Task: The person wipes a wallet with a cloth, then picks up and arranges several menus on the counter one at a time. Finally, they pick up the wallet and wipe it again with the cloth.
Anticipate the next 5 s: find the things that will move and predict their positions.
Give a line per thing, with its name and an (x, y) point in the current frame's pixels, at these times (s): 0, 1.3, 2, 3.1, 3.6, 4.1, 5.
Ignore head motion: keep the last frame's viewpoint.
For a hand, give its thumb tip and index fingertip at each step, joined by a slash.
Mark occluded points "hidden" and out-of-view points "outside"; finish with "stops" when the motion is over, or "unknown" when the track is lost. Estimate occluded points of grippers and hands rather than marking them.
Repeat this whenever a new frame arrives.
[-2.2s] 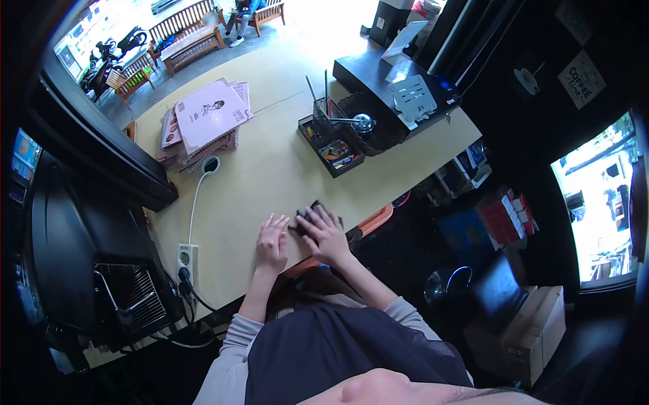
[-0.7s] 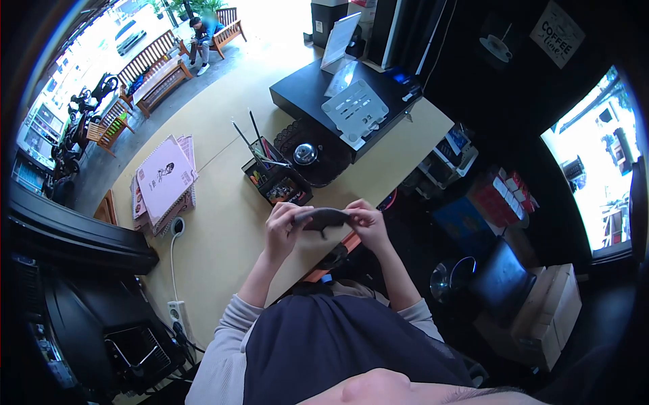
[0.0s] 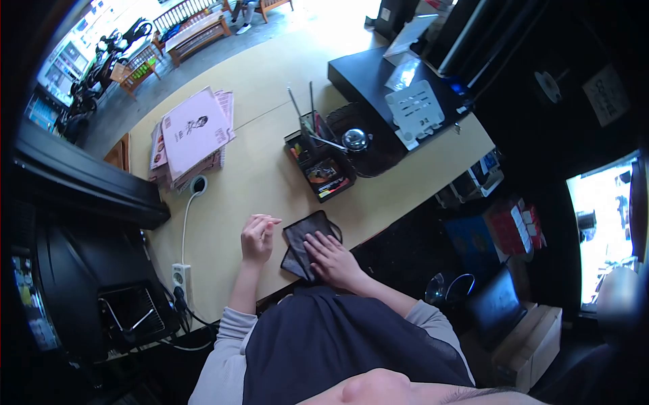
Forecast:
dark grey cloth: (308, 242) (201, 243) (290, 250) (364, 209) stops
left hand: (273, 219)/(278, 220) (195, 268)/(203, 264) (258, 242)/(257, 232) (260, 214)/(263, 208) (251, 206)/(245, 193) (182, 168)/(167, 164) (177, 162)/(169, 172)
right hand: (315, 262)/(309, 240) (209, 267)/(193, 249) (293, 273)/(283, 248) (366, 230)/(357, 211) (293, 210)/(281, 195) (220, 137)/(226, 117) (229, 128)/(239, 124)

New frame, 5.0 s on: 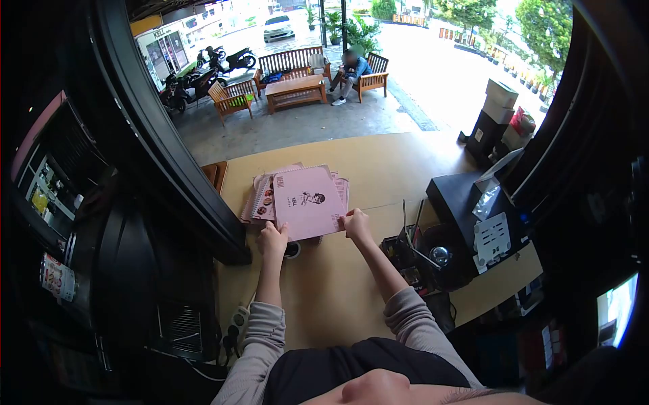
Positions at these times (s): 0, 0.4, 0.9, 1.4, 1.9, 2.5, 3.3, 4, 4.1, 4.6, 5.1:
pink menu with portrait cover: (308, 202) (310, 205) (314, 196) (357, 167) (398, 153) (391, 165) (388, 174) (391, 173) (391, 173) (394, 172) (391, 179)
left hand: (285, 222)/(272, 226) (281, 221)/(274, 227) (279, 217)/(278, 220) (318, 189)/(315, 194) (375, 167)/(368, 170) (368, 177)/(366, 181) (378, 194)/(365, 185) (382, 203)/(371, 189) (382, 203)/(370, 189) (380, 202)/(368, 187) (366, 180)/(356, 175)
right hand: (342, 213)/(350, 212) (343, 211)/(343, 219) (353, 208)/(352, 216) (407, 180)/(403, 189) (434, 169)/(431, 176) (426, 180)/(427, 183) (416, 192)/(414, 190) (415, 190)/(415, 189) (416, 188)/(415, 188) (422, 181)/(421, 182) (404, 159)/(401, 154)

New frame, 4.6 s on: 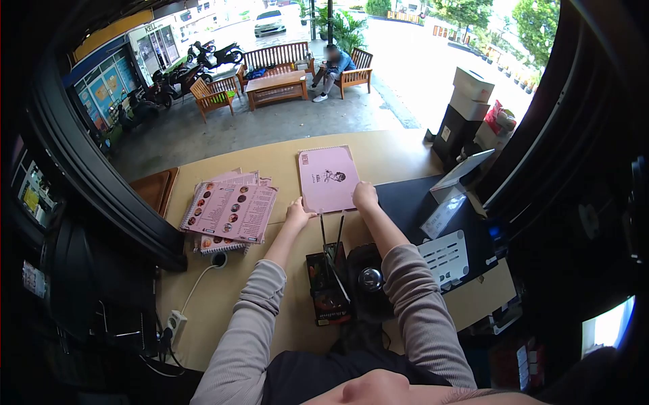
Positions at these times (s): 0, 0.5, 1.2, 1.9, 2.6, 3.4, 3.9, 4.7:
pink menu with portrait cover: (330, 178) (316, 189) (316, 189) (316, 189) (316, 189) (316, 189) (316, 189) hidden
pink menu with food pictures: (229, 211) (229, 211) (235, 205) (243, 216) (237, 220) (285, 163) (322, 169) (327, 179)
left hand: (313, 212)/(301, 196) (274, 194)/(267, 187) (216, 226)/(205, 217) (212, 235)/(191, 225) (197, 247)/(188, 245) (239, 188)/(248, 196) (291, 179)/(291, 184) (306, 194)/(301, 198)
right hand: (360, 189)/(360, 190) (316, 168)/(316, 162) (262, 206)/(271, 202) (262, 194)/(281, 195) (253, 214)/(259, 232) (322, 166)/(325, 185) (357, 177)/(360, 185) (350, 200)/(355, 195)

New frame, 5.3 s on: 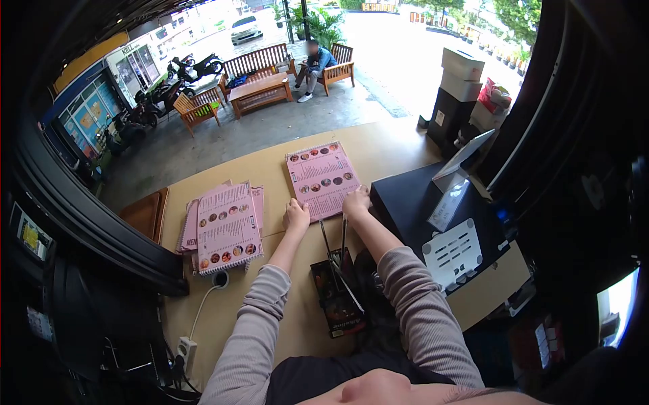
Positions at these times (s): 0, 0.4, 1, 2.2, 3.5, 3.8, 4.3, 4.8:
pink menu with food pictures: (323, 180) (324, 181) (325, 182) (321, 202) (321, 202) (321, 202) (321, 202) hidden
pink spiral menu with food pictures: (227, 227) (227, 227) (227, 227) (227, 227) (230, 217) (237, 195) (307, 169) (320, 184)
left hand: (305, 202)/(296, 201) (305, 204)/(296, 203) (304, 203)/(297, 202) (250, 205)/(247, 201) (193, 240)/(196, 245) (199, 220)/(202, 226) (270, 191)/(269, 194) (292, 200)/(290, 206)
right hand: (349, 199)/(354, 196) (349, 195)/(353, 193) (351, 193)/(353, 193) (272, 194)/(273, 181) (255, 224)/(264, 225) (271, 203)/(278, 202) (345, 182)/(345, 181) (351, 196)/(357, 195)

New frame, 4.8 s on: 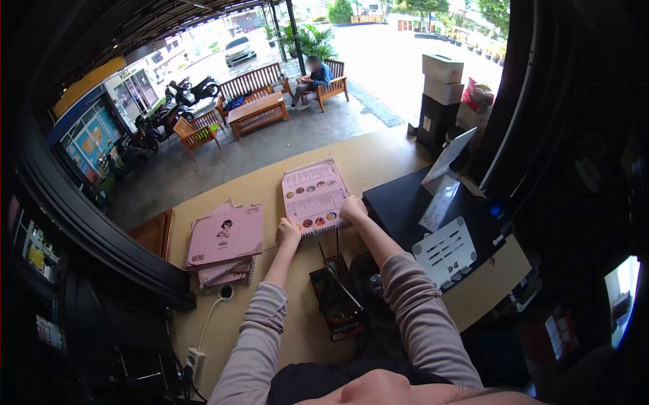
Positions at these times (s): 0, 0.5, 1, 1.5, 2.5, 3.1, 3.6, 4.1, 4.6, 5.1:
pink spiral menu with portrait cover: (225, 235) (225, 235) (225, 235) (225, 235) (225, 235) (225, 235) (225, 235) (226, 234) (224, 244) (230, 251)
left hand: (289, 214)/(288, 220) (295, 215)/(291, 219) (298, 214)/(292, 218) (303, 220)/(293, 223) (292, 213)/(284, 216) (266, 209)/(258, 201) (207, 241)/(209, 239) (226, 263)/(215, 255) (212, 262)/(200, 259) (219, 269)/(207, 259)
right hand: (344, 206)/(350, 205) (333, 216)/(351, 196) (334, 213)/(352, 200) (336, 215)/(346, 209) (339, 190)/(339, 184) (279, 200)/(281, 188) (237, 230)/(242, 221) (253, 241)/(257, 229) (242, 266)/(254, 246) (251, 252)/(265, 232)

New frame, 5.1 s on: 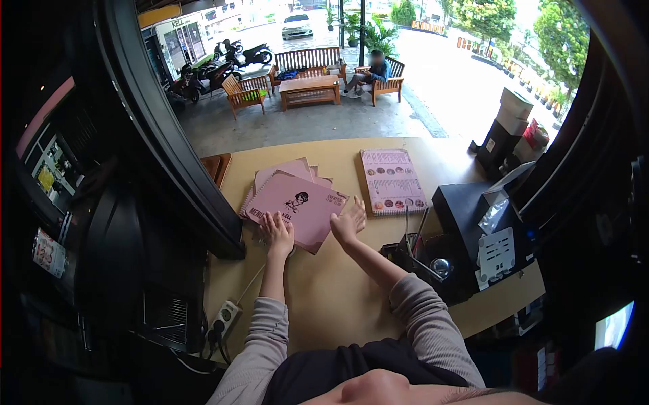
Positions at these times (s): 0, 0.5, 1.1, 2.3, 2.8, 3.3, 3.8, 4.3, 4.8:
pink spiral menu with portrait cover: (296, 209) (299, 214) (299, 216) (326, 183) (372, 165) (390, 170) (388, 173) (389, 180) (390, 182)
left hand: (289, 222)/(276, 209) (289, 231)/(272, 221) (285, 236)/(282, 240) (296, 195)/(292, 199) (347, 171)/(340, 176) (372, 173)/(365, 177) (368, 174)/(364, 179) (373, 185)/(367, 189) (376, 188)/(370, 193)
right hand: (335, 212)/(353, 197) (325, 210)/(339, 196) (327, 215)/(342, 206) (381, 194)/(382, 202) (420, 183)/(418, 187) (430, 179)/(427, 187) (425, 180)/(424, 186) (423, 189)/(425, 189) (420, 195)/(422, 193)

